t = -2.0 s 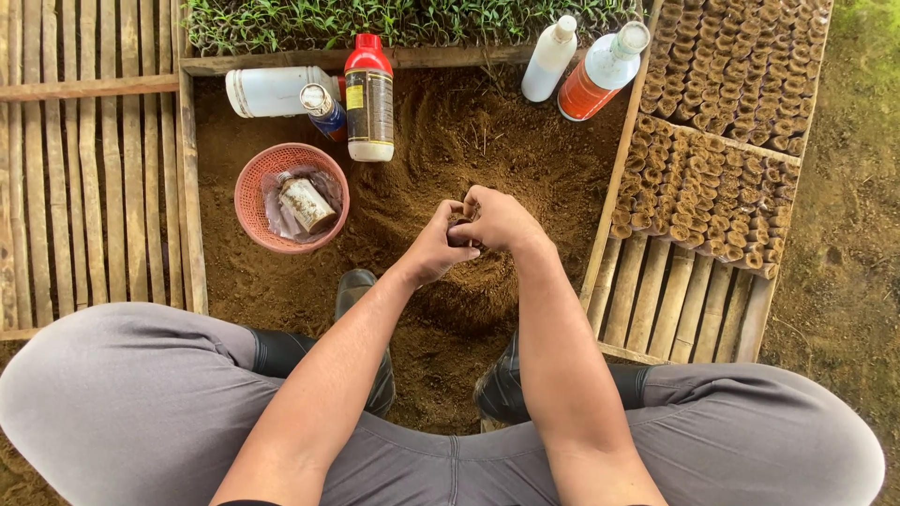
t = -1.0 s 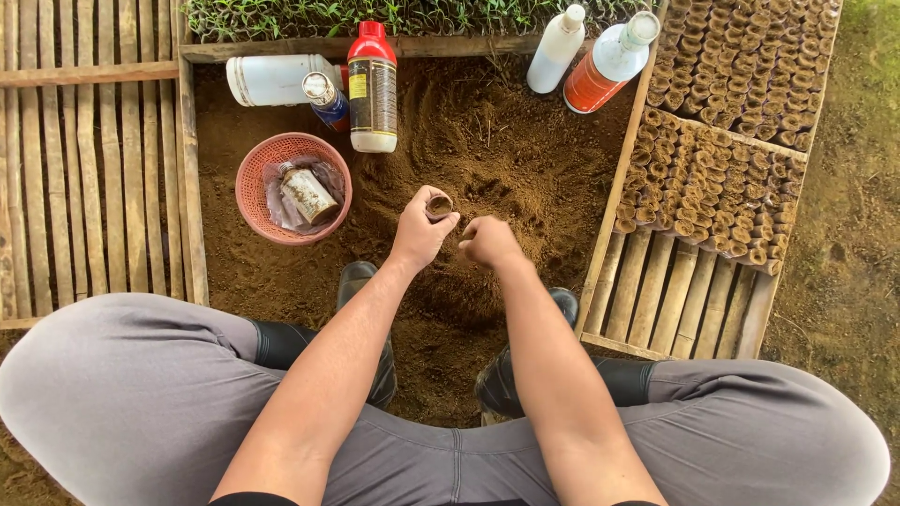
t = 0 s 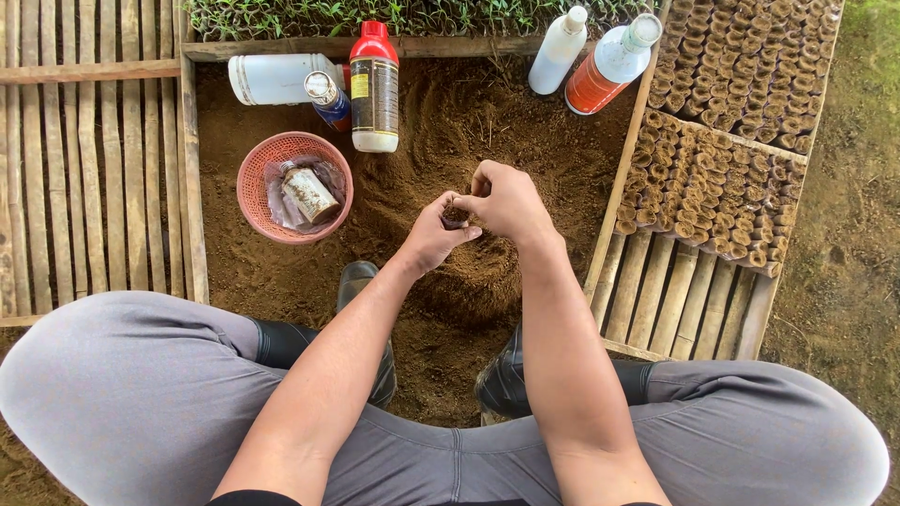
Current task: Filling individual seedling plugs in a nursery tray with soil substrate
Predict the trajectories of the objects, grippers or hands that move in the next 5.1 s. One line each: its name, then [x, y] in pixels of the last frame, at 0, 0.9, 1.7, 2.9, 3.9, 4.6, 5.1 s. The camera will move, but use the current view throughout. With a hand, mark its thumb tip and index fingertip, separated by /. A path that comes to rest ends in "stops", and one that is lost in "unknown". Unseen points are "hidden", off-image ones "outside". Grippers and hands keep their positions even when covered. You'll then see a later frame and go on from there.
left hand: [480, 237]/[470, 214] [487, 226]/[474, 209] [423, 178]/[457, 203] [428, 181]/[467, 212] [419, 179]/[452, 203] [429, 182]/[462, 194] [423, 178]/[453, 201]
right hand: [459, 205]/[473, 198] [467, 190]/[478, 200] [460, 264]/[459, 261] [440, 222]/[450, 197] [437, 223]/[441, 212] [455, 192]/[452, 210] [449, 205]/[442, 201]

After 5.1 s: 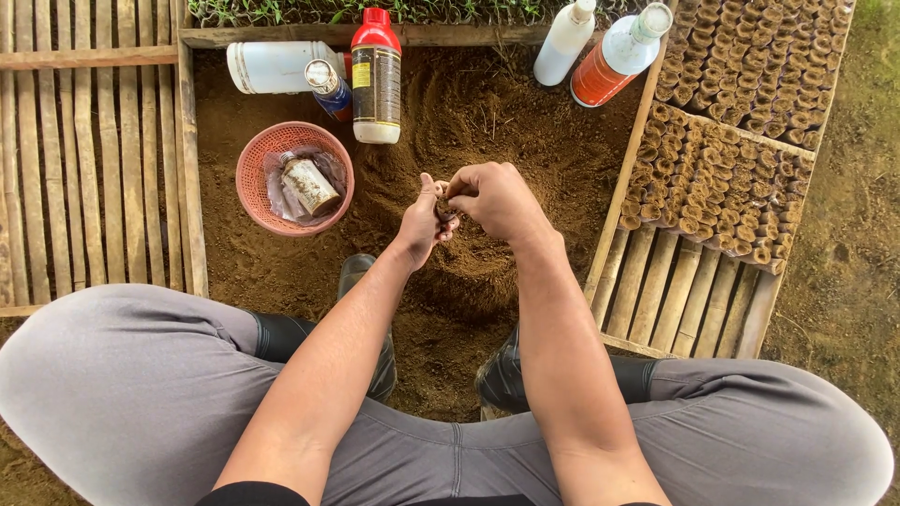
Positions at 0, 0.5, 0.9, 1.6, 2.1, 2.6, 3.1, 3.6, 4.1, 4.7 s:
soil-filled plastic seedling plug: [446, 211] [450, 214] [453, 214] [457, 206] [460, 202] [464, 202] [460, 199] [447, 187] [452, 198] [455, 201]
left hand: [425, 171]/[454, 194] [424, 171]/[466, 191] [437, 170]/[466, 178] [480, 225]/[469, 186] [484, 215]/[481, 190] [479, 215]/[478, 194] [478, 213]/[476, 190] [468, 200]/[458, 171] [458, 186]/[467, 177] [463, 217]/[469, 186]
right hand: [451, 199]/[444, 195] [441, 204]/[455, 187] [442, 215]/[452, 189] [454, 206]/[470, 204] [465, 193]/[478, 180] [464, 189]/[472, 180] [462, 180]/[466, 175] [435, 259]/[431, 234] [469, 243]/[474, 236] [483, 200]/[479, 189]

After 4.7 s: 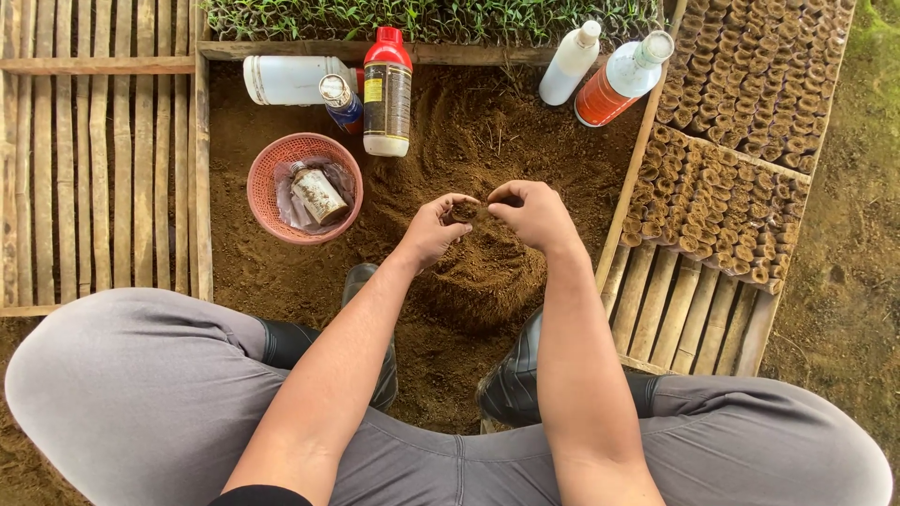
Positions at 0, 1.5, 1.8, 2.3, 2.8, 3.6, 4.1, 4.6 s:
soil-filled plastic seedling plug: [463, 212] [465, 220] [462, 221] [465, 225] [467, 226] [469, 226] [482, 219] [516, 218]
left hand: [470, 228]/[477, 198] [485, 238]/[486, 212] [480, 238]/[480, 211] [482, 241]/[478, 214] [482, 237]/[479, 219] [480, 236]/[486, 215] [486, 229]/[484, 214] [526, 235]/[521, 218]
right hand: [491, 212]/[487, 201] [463, 217]/[473, 187] [465, 217]/[476, 190] [470, 216]/[483, 195] [465, 217]/[474, 198] [466, 215]/[476, 195] [487, 191]/[495, 191] [580, 183]/[567, 167]

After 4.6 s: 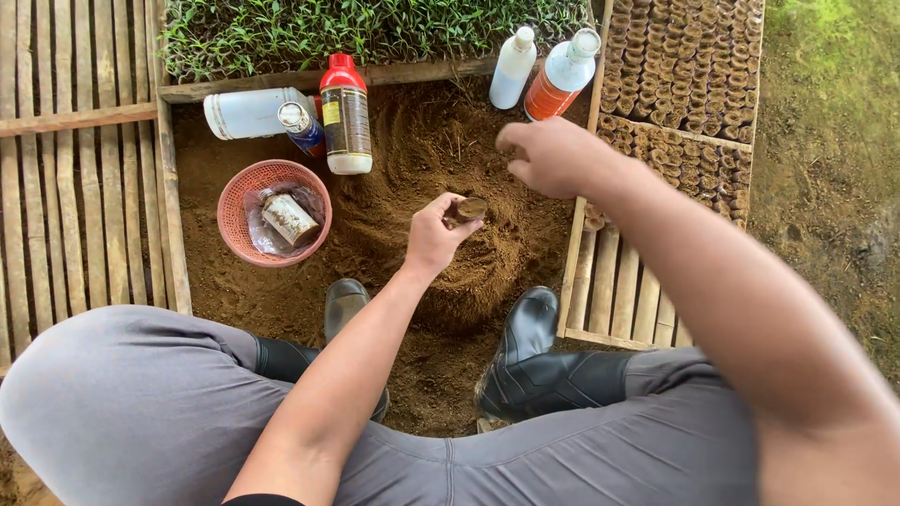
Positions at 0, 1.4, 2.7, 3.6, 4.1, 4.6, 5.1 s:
soil-filled plastic seedling plug: [467, 209] [630, 225] [621, 218] hidden hidden hidden hidden
left hand: [479, 223]/[472, 208] [600, 229]/[597, 211] [590, 227]/[584, 208] [473, 111]/[470, 118] [285, 178]/[280, 172] [268, 227]/[266, 232] [256, 228]/[260, 235]
right hand: [513, 164]/[501, 152] [631, 221]/[644, 224] [629, 213]/[630, 221] [426, 103]/[413, 81] [349, 231]/[347, 223] [319, 258]/[307, 240] [323, 255]/[312, 238]

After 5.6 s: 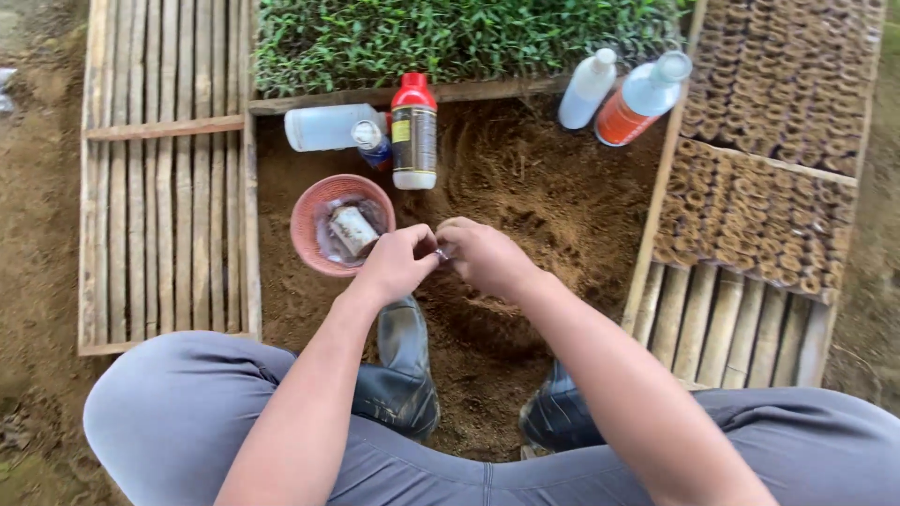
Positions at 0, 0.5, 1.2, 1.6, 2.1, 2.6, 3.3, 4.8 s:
small clear plastic seedling sleeve: [443, 253] [553, 280] [536, 254] [520, 252] [524, 251] [494, 251] hidden [494, 262]
left hand: [438, 255]/[438, 254] [544, 284]/[548, 279] [536, 260]/[532, 249] [521, 254]/[520, 247] [525, 250]/[522, 250] [490, 255]/[489, 253] [493, 272]/[495, 272] [485, 284]/[496, 279]
right hand: [452, 260]/[441, 245] [553, 296]/[549, 300] [542, 263]/[539, 259] [526, 258]/[521, 256] [525, 258]/[519, 255] [468, 313]/[471, 297] [504, 286]/[495, 279] [499, 269]/[489, 258]

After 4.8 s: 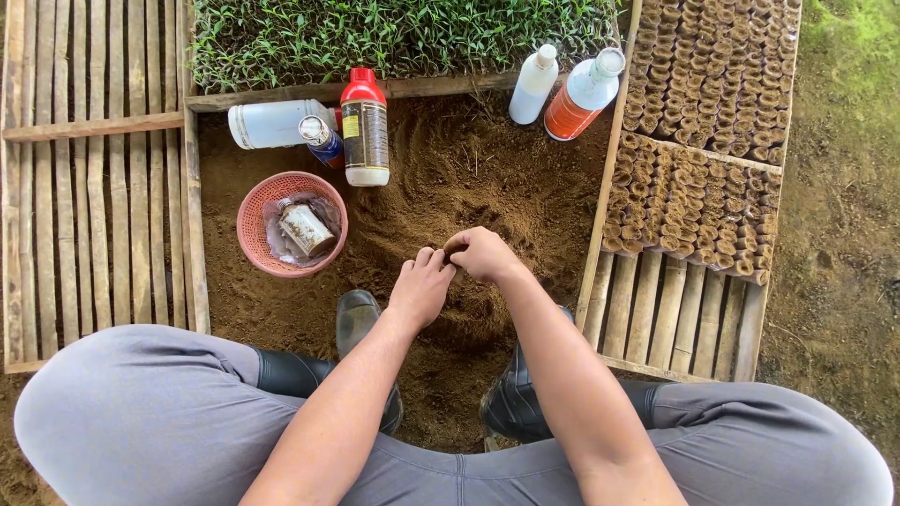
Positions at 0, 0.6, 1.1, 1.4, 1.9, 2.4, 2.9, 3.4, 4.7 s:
left hand: [440, 279]/[452, 274] [433, 281]/[446, 269] [434, 280]/[446, 272] [435, 280]/[448, 272] [458, 283]/[467, 274] [402, 232]/[442, 228] [415, 226]/[467, 231] [417, 221]/[462, 229] [425, 222]/[465, 234]
right hand: [453, 264]/[442, 253] [461, 292]/[458, 286] [450, 255]/[441, 247] [458, 255]/[453, 252] [469, 257]/[454, 248] [442, 258]/[436, 247] [448, 256]/[453, 247] stops

